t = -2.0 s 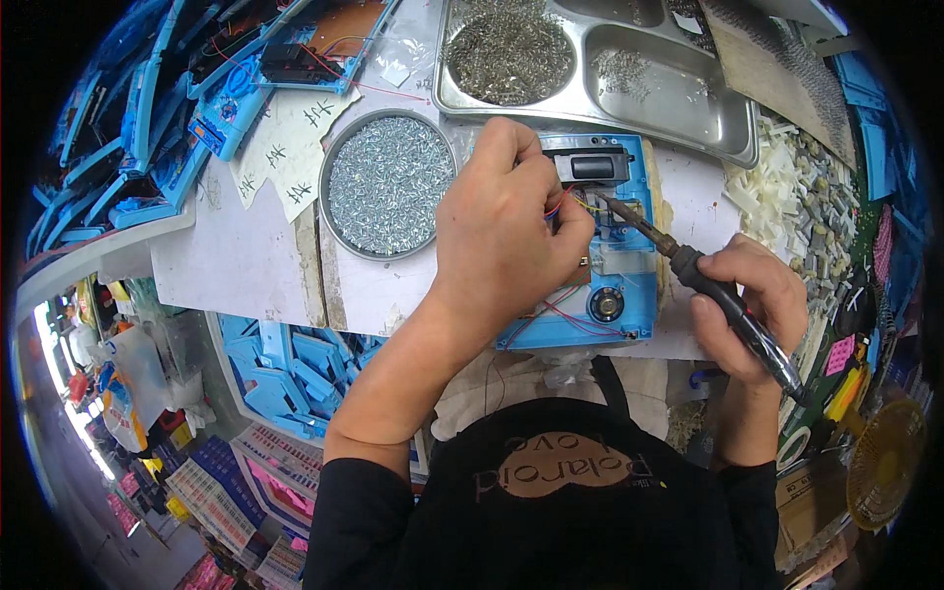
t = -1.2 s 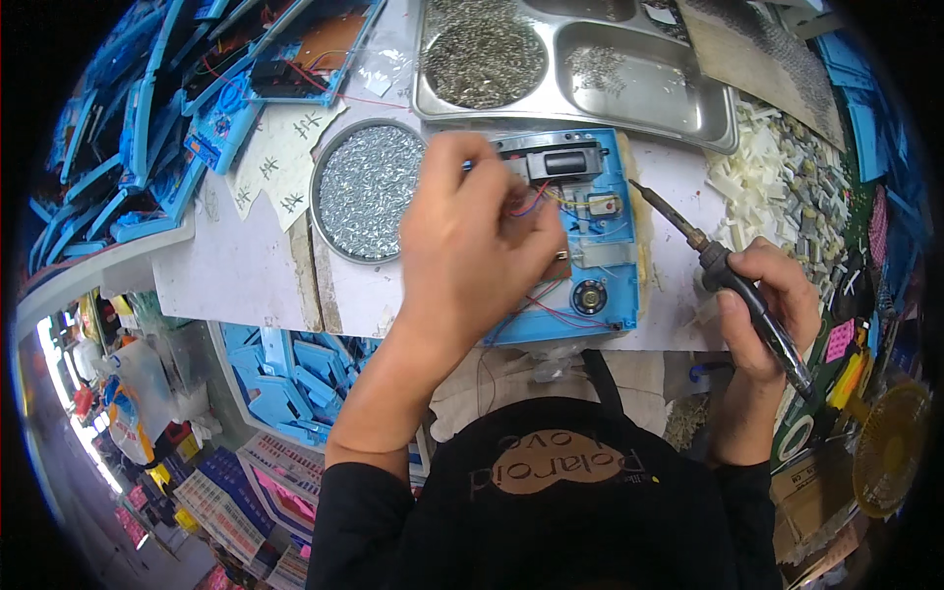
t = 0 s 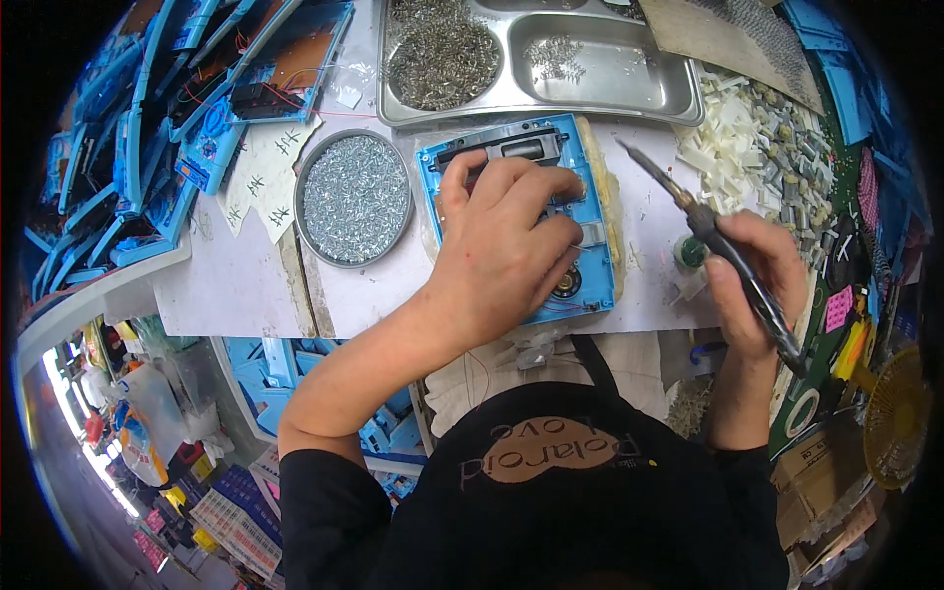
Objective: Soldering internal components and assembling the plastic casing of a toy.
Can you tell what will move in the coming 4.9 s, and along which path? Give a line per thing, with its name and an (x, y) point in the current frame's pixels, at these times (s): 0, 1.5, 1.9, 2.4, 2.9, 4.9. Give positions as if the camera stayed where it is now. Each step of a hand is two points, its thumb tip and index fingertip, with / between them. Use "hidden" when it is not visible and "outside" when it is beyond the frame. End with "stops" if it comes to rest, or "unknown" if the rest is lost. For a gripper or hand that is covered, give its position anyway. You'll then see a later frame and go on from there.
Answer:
black soldering iron: (721, 246) (679, 313) (691, 308) (706, 314) (703, 315) (895, 397)
left hand: (559, 256)/(567, 237) (542, 267)/(548, 255) (543, 271)/(551, 257) (541, 272)/(549, 259) (538, 276)/(556, 258) (527, 271)/(543, 256)
right hand: (698, 266)/(717, 219) (667, 327)/(672, 297) (672, 317)/(678, 285) (693, 327)/(701, 288) (689, 329)/(698, 291) (900, 387)/(900, 386)

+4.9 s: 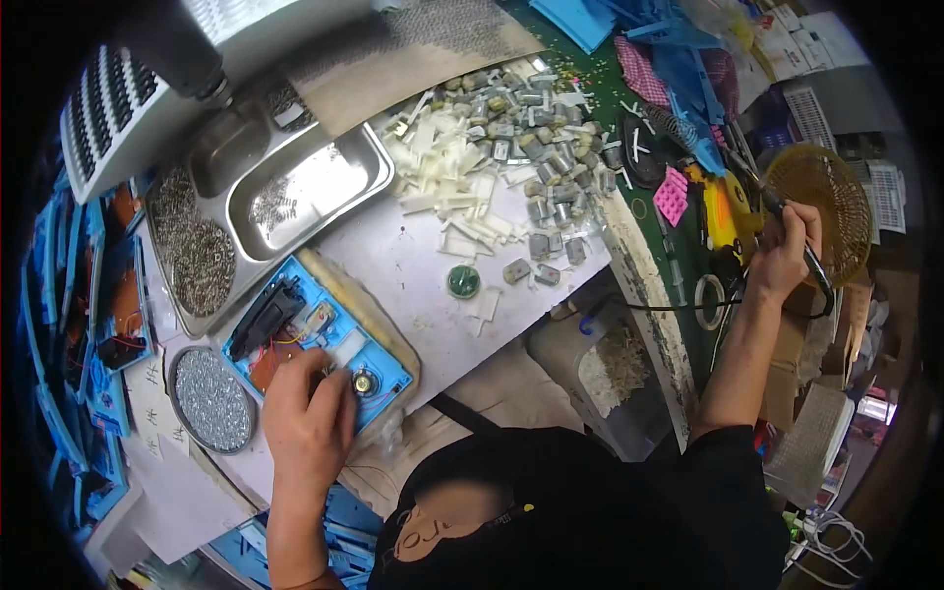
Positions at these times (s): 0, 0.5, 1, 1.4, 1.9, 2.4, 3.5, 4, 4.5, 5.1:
black soldering iron: (785, 221) (705, 169) hidden hidden hidden hidden hidden hidden hidden hidden
blue plastic back cover: hidden hidden hidden hidden hidden hidden hidden outside outside (153, 376)
left hand: (345, 389)/(343, 374) (343, 395)/(343, 369) (337, 399)/(324, 384) (326, 364)/(315, 330) (326, 364)/(317, 327) (326, 361)/(314, 330) (310, 314)/(297, 307) (307, 313)/(294, 296) (306, 364)/(263, 324) (193, 444)/(166, 378)
right hand: (784, 209)/(783, 208) (721, 177)/(703, 163) (388, 385)/(383, 366) (351, 325)/(355, 303) (345, 308)/(351, 289) (343, 316)/(349, 302) outside outside unknown

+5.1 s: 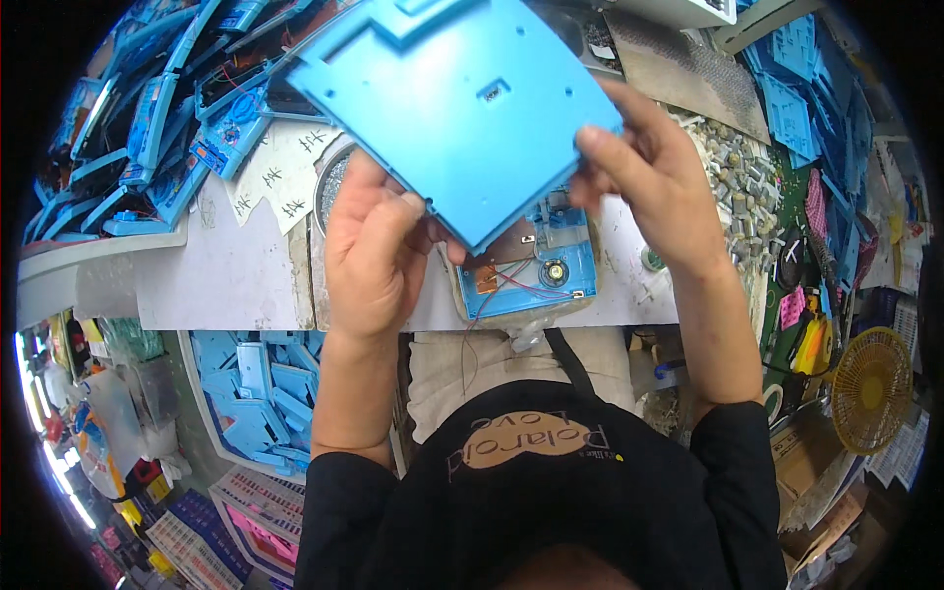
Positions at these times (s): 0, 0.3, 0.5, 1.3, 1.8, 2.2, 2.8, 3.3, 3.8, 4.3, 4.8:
blue plastic back cover: (457, 103) (531, 204) (528, 217) (509, 229) stops
left hand: (411, 193)/(424, 125) (492, 253)/(433, 179) (495, 269)/(444, 186) (476, 287)/(434, 226) (481, 318)/(443, 223) (430, 285)/(418, 217) (371, 210)/(363, 213) (451, 192)/(438, 202) (459, 190)/(429, 204) (454, 190)/(432, 205) (438, 204)/(422, 213)
right hand: (580, 139)/(576, 77) (606, 260)/(622, 208) (588, 282)/(607, 241) (574, 288)/(574, 211) (580, 287)/(577, 208) (590, 289)/(586, 212) (394, 177)/(390, 171) (548, 113)/(556, 111) (554, 140)/(558, 136) (478, 111)/(488, 98) (379, 172)/(376, 159)

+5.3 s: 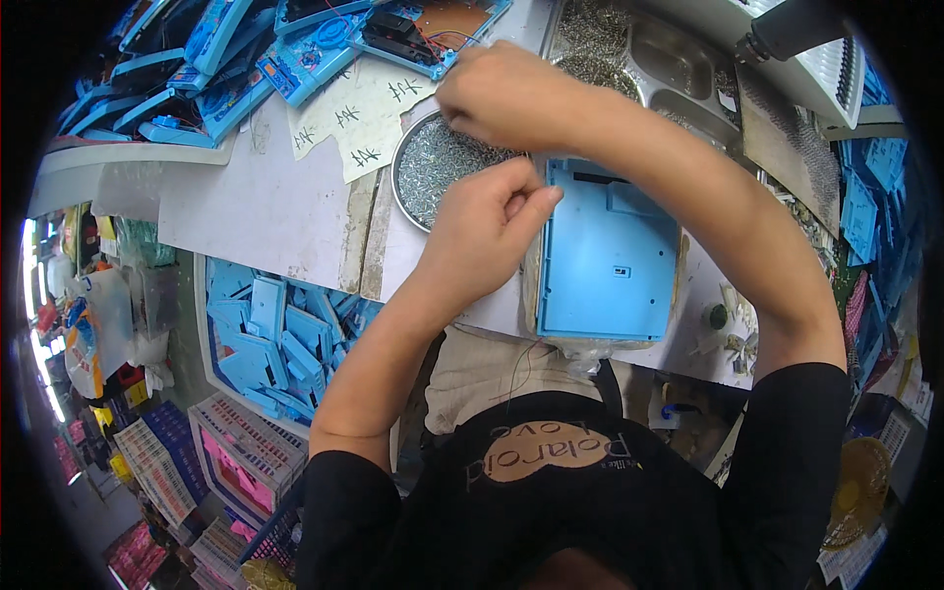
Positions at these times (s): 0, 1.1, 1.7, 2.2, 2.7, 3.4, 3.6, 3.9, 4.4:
grey electric screwdriver: (797, 25) (797, 25) hidden hidden hidden (629, 289) (723, 257) (765, 323) (812, 381)
left hand: (550, 201)/(526, 211) (532, 193)/(492, 198) (457, 164)/(444, 160) (534, 333)/(524, 320) (609, 310)/(627, 300) (581, 285)/(591, 265) (469, 186)/(460, 170) (439, 149)/(431, 146) (544, 220)/(543, 211)
right hand: (468, 119)/(471, 111) (670, 248)/(675, 243) (674, 304)/(683, 296) (646, 316)/(664, 294) unknown

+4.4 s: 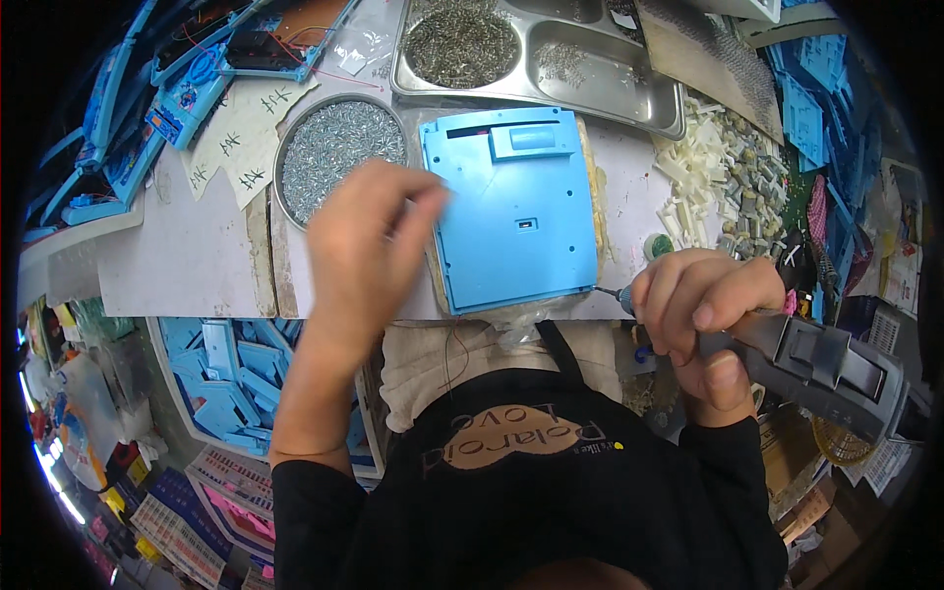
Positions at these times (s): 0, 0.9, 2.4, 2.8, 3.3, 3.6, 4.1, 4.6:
grey electric screwdriver: (767, 351) (689, 337) outside (772, 11) hidden hidden (771, 89) (716, 126)
left hand: (426, 192)/(422, 183) (519, 254)/(521, 235) (518, 255)/(515, 247) (564, 242)/(561, 240) (555, 275)/(554, 264) (552, 278)/(552, 264) (507, 240)/(503, 231) (498, 238)/(489, 236)
right hand: (702, 384)/(712, 319) (618, 359)/(641, 302) (810, 327)/(793, 238) (827, 397)/(830, 317) (834, 408)/(828, 298) (819, 416)/(819, 304) (781, 285)/(750, 183) (655, 241)/(664, 165)

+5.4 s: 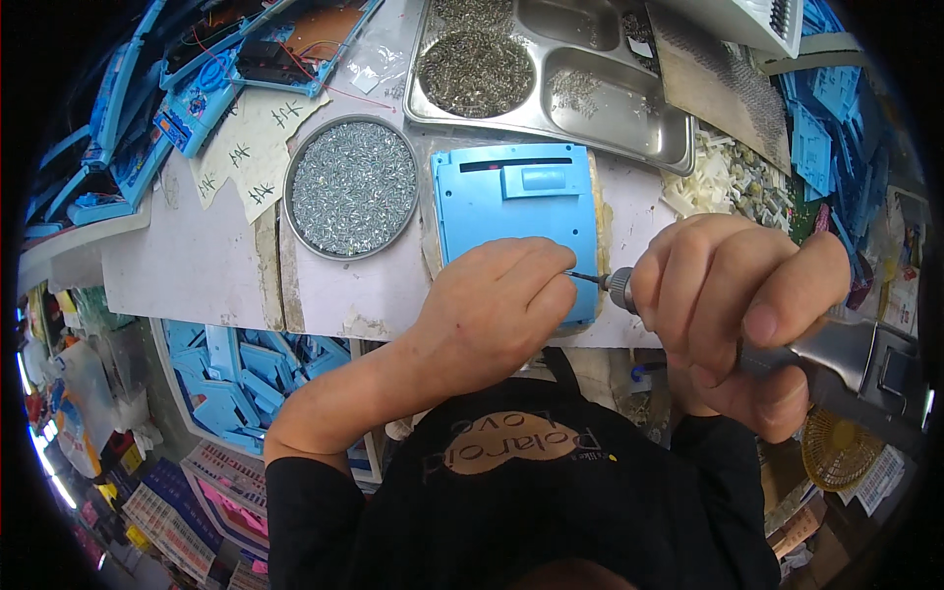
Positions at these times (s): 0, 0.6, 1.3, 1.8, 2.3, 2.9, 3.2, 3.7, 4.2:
grey electric screwdriver: (797, 348) (824, 388) (828, 403) (776, 296) (770, 237) (750, 97) (756, 331) (621, 294) (515, 35)
left hand: (553, 308)/(554, 294) (565, 309)/(565, 291) (562, 311)/(566, 296) (504, 276)/(500, 275) (505, 281)/(502, 277) (506, 277)/(511, 265) (499, 277)/(506, 265) (471, 279)/(456, 268) (414, 254)/(400, 266)
right hand: (779, 428)/(768, 320) (803, 465)/(809, 370) (806, 482)/(823, 387) (703, 293)/(685, 224) (695, 233)/(698, 205) (691, 96)/(658, 62) (726, 490)/(720, 348) (642, 444)/(603, 267) (411, 82)/(430, 62)

